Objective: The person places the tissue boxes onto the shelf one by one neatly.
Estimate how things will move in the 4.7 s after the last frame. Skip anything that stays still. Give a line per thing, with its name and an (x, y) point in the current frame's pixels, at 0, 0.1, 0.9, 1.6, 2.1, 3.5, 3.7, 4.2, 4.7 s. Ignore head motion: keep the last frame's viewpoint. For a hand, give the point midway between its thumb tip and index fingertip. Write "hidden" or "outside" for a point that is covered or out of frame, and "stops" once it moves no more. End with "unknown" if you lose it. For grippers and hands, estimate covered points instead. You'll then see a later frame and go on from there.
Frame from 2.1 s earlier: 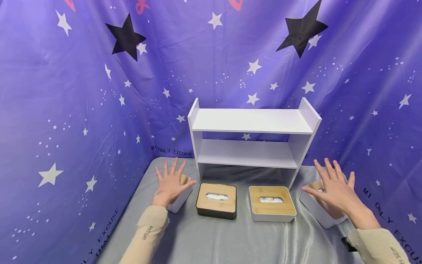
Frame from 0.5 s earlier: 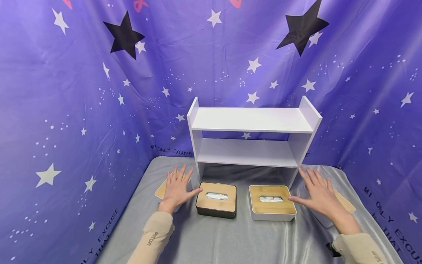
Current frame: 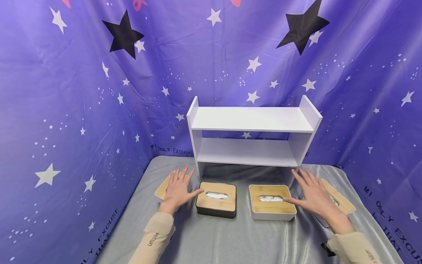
left hand: (200, 180) (201, 180) (203, 181) (207, 184) (209, 188) (209, 195) (208, 196) (205, 198) (203, 202)
right hand: (293, 185) (292, 185) (284, 188) (275, 190) (266, 193) (244, 202) (242, 203) (237, 204) (234, 207)

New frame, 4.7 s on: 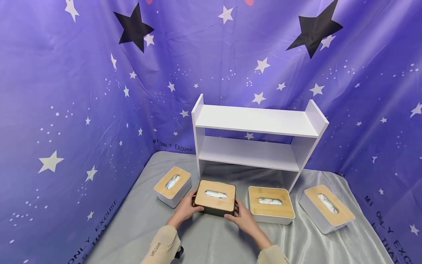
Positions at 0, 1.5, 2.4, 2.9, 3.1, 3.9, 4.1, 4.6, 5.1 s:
dark green tissue box with wooden lid: (215, 197) (222, 181) (225, 165) (226, 160) (226, 159) (224, 151) (224, 151) (225, 148) (224, 147)
left hand: (203, 199) (207, 184) (210, 167) (212, 160) (211, 159) (211, 153) stops
right hand: (233, 207) (243, 191) (248, 174) (249, 166) (249, 163) (246, 157) stops

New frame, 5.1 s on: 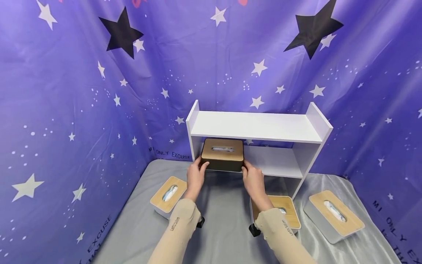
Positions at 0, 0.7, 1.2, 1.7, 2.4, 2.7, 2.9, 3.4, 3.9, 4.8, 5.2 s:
wide white tissue box with wooden lid: (276, 213) (276, 213) (276, 213) (276, 213) (276, 213) (273, 213) (273, 214) (274, 214) (273, 215) (274, 206) (276, 199)
left hand: (208, 159) (207, 164) (207, 169) (218, 184) (244, 202) (256, 210) (259, 214) (260, 218) (258, 218) (257, 209) (258, 202)
right hand: (246, 164) (245, 166) (248, 169) (264, 181) (288, 198) (295, 205) (298, 213) (296, 222) (297, 223) (299, 216) (303, 209)

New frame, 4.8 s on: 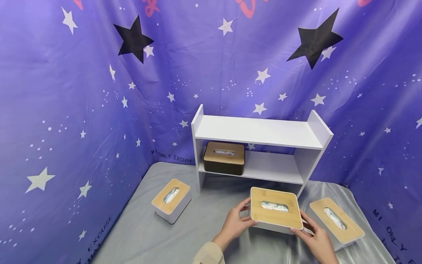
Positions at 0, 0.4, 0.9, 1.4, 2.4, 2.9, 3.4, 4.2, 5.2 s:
wide white tissue box with wooden lid: (275, 210) (277, 203) (279, 192) (275, 185) (274, 172) (274, 169) (274, 167) (273, 162) (273, 160)
left hand: (258, 212) (259, 205) (259, 194) (257, 186) (258, 170) (259, 168) (258, 171) (257, 173) (257, 177)
right hand: (300, 221) (303, 213) (307, 204) (301, 194) (299, 178) (299, 178) (300, 179) (296, 179) (291, 179)

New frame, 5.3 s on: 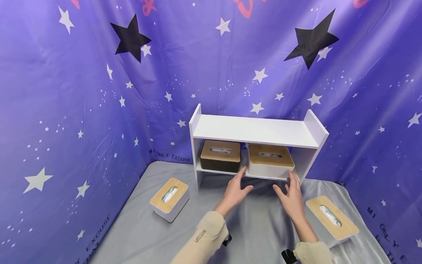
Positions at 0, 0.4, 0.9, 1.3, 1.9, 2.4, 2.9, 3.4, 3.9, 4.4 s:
small gray-white tissue box with wooden lid: (170, 199) (170, 199) (170, 199) (170, 199) (169, 198) (171, 199) (177, 203) (187, 200) (198, 194) (206, 185)
left hand: (252, 177) (232, 184) (195, 190) (171, 196) (159, 204) (165, 212) (166, 211) (176, 207) (186, 199) (193, 190)
right hand: (286, 179) (271, 185) (232, 192) (204, 192) (190, 188) (190, 199) (197, 205) (208, 205) (220, 200) (229, 191)

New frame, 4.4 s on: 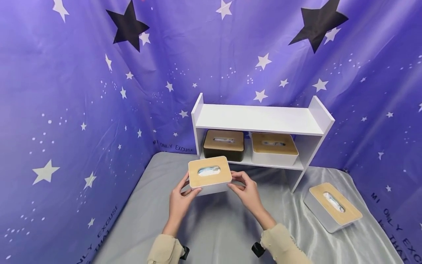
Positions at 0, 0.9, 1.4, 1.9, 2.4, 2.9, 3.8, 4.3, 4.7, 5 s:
small gray-white tissue box with wooden lid: (210, 175) (224, 156) (226, 149) (229, 134) (230, 120) (230, 113) (224, 107) stops
left hand: (197, 180) (209, 162) (210, 154) (211, 140) (213, 124) (212, 114) (207, 116) (211, 122) (219, 137) (229, 145)
right hand: (233, 182) (251, 166) (253, 159) (257, 147) (256, 132) (253, 122) (244, 118) (249, 129) (261, 145) (278, 162)

